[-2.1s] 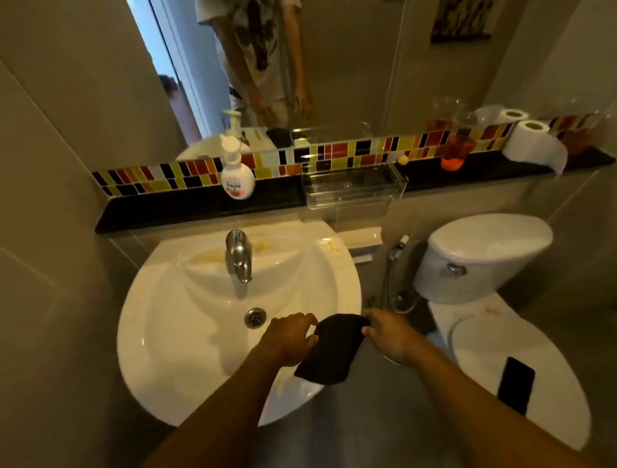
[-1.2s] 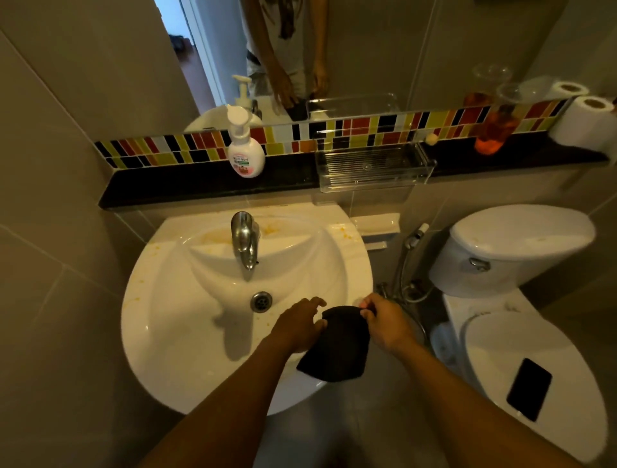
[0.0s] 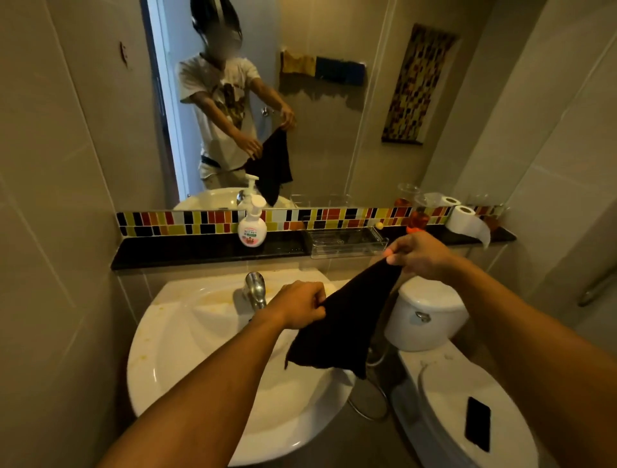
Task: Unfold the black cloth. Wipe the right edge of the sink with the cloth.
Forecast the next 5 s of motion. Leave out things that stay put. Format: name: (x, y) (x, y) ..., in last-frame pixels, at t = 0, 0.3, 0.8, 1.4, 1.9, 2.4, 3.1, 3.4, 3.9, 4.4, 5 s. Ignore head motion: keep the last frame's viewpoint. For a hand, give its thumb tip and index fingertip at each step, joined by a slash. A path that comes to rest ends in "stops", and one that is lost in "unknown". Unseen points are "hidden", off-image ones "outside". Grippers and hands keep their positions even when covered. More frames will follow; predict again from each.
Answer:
black cloth: (345, 323) (345, 332) (361, 371) (349, 360) (329, 366) (341, 362) (317, 304) (317, 306) (320, 307) (294, 284) (293, 302)
left hand: (324, 310)/(322, 306) (310, 311)/(314, 306) (306, 325)/(312, 323) (316, 321)/(317, 322) (296, 294)/(292, 284) (281, 284)/(270, 267) (265, 279)/(259, 272) stops
right hand: (389, 260)/(384, 260) (424, 289)/(419, 287) (434, 344)/(430, 343) (403, 333)/(400, 334) (333, 353)/(347, 333) (349, 345)/(362, 328) (302, 281)/(300, 268) (319, 289)/(320, 278) (309, 287)/(308, 275) (258, 289)/(246, 276) (252, 312)/(256, 299)

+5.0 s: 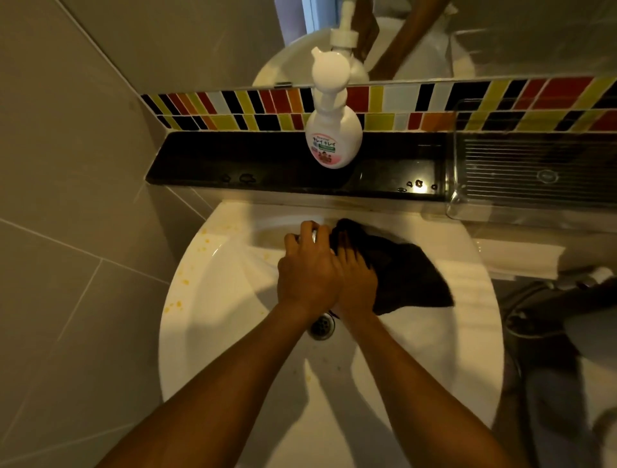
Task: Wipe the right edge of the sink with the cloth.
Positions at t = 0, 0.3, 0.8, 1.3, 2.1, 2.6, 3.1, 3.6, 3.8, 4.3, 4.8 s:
black cloth: (390, 272) (379, 272) (369, 293) (366, 293) (372, 279) (372, 260) (364, 260) (370, 262) (361, 263) (376, 264) (370, 265)
right hand: (318, 274)/(332, 250) (356, 262)/(364, 235) (303, 296)/(329, 271) (322, 300)/(332, 272) (349, 284)/(350, 256) (346, 227)/(348, 208) (346, 248)/(328, 224) (354, 246)/(339, 222) (334, 244)/(320, 215) (371, 247)/(357, 226) (354, 246)/(341, 225)

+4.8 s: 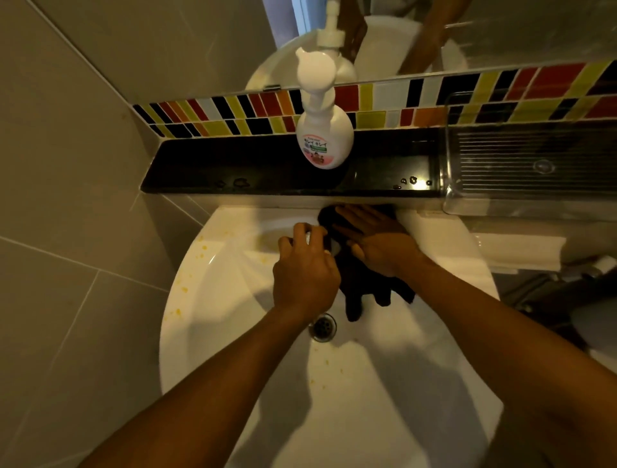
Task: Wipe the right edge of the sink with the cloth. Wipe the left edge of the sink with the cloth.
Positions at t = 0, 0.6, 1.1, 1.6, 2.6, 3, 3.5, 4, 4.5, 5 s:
black cloth: (368, 264) (434, 298) (455, 389) (442, 393) outside outside (163, 450) (169, 429) (183, 341) (219, 250)
left hand: (326, 247)/(323, 232) (330, 250)/(321, 225) (410, 377)/(417, 348) (415, 379)/(421, 335) outside outside (67, 418)/(69, 408) (128, 441)/(131, 417) (152, 395)/(153, 382) (167, 324)/(157, 320)
right hand: (352, 246)/(338, 225) (442, 303)/(439, 270) (476, 399)/(468, 382) (468, 384)/(468, 376) outside outside (203, 375)/(209, 368) (145, 442)/(142, 402) (150, 322)/(155, 293) (225, 237)/(237, 211)

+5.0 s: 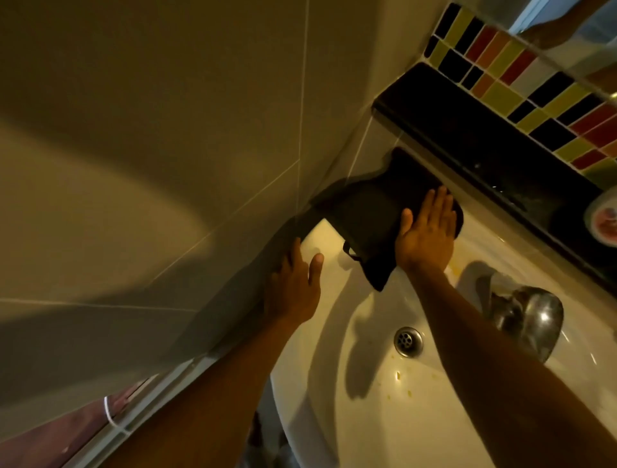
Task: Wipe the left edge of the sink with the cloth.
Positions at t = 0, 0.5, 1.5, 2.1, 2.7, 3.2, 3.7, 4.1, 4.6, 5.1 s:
black cloth: (388, 214) (360, 225) (420, 268) (425, 265) (436, 249) (415, 231) (425, 232) (433, 272) (415, 251) (389, 223)
left hand: (318, 257)/(296, 238) (326, 263)/(299, 252) (323, 260)/(295, 245) (325, 262)/(296, 247) (326, 264)/(301, 260) (325, 269)/(299, 257) (325, 260)/(296, 246) (322, 259)/(294, 243) (323, 257)/(294, 242) (319, 254)/(301, 245)
right hand: (412, 212)/(437, 194) (358, 214)/(368, 189) (428, 254)/(470, 262) (428, 239)/(446, 233) (433, 208)/(448, 208) (416, 203)/(435, 189) (434, 224)/(453, 205) (430, 267)/(460, 257) (401, 214)/(420, 199) (381, 198)/(386, 178)

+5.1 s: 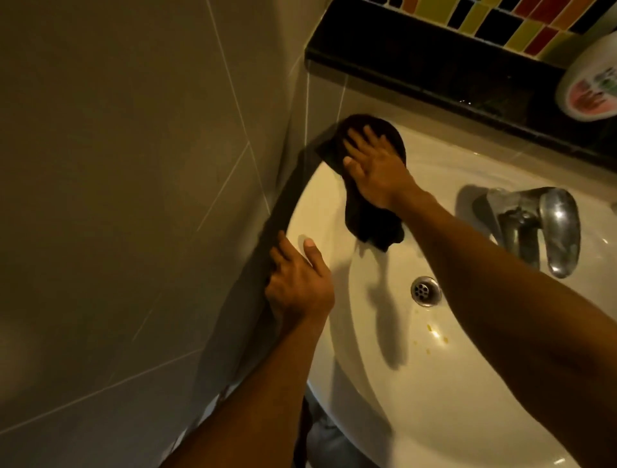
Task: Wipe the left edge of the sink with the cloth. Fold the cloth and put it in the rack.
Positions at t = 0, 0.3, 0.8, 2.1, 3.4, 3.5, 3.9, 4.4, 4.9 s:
black cloth: (368, 180) (322, 212) (305, 303) (400, 296) hidden hidden hidden hidden hidden
left hand: (310, 239)/(286, 237) (279, 243)/(280, 245) (240, 310)/(253, 303) (362, 280)/(354, 256) unknown
right hand: (351, 157)/(348, 135) (308, 228)/(295, 204) (270, 349)/(264, 313) (518, 252)/(518, 226) unknown

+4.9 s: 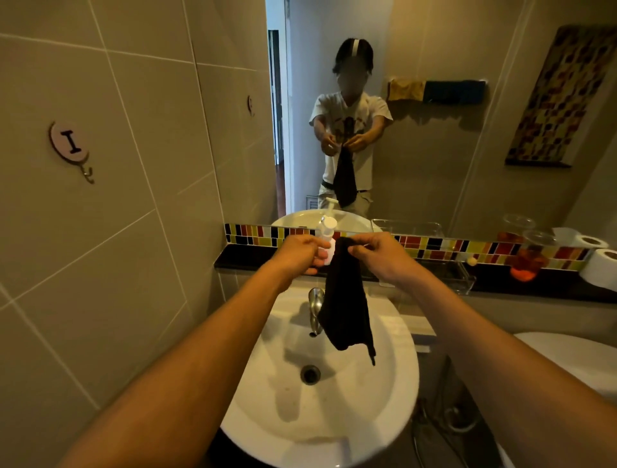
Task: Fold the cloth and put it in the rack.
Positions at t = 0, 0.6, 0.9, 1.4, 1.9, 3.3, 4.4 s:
black cloth: (346, 301) (345, 288) (336, 282) (324, 323) (374, 351) (378, 367) (423, 251)
left hand: (321, 249)/(330, 246) (311, 252)/(313, 245) (307, 235)/(310, 227) (294, 261)/(292, 261) (342, 350)/(322, 330) (362, 344)/(360, 342) (403, 226)/(403, 226)
right hand: (350, 246)/(337, 242) (379, 236)/(368, 233) (367, 248)/(368, 236) (336, 313)/(335, 299) (367, 304)/(360, 290) (406, 349)/(402, 350) (447, 231)/(446, 237)

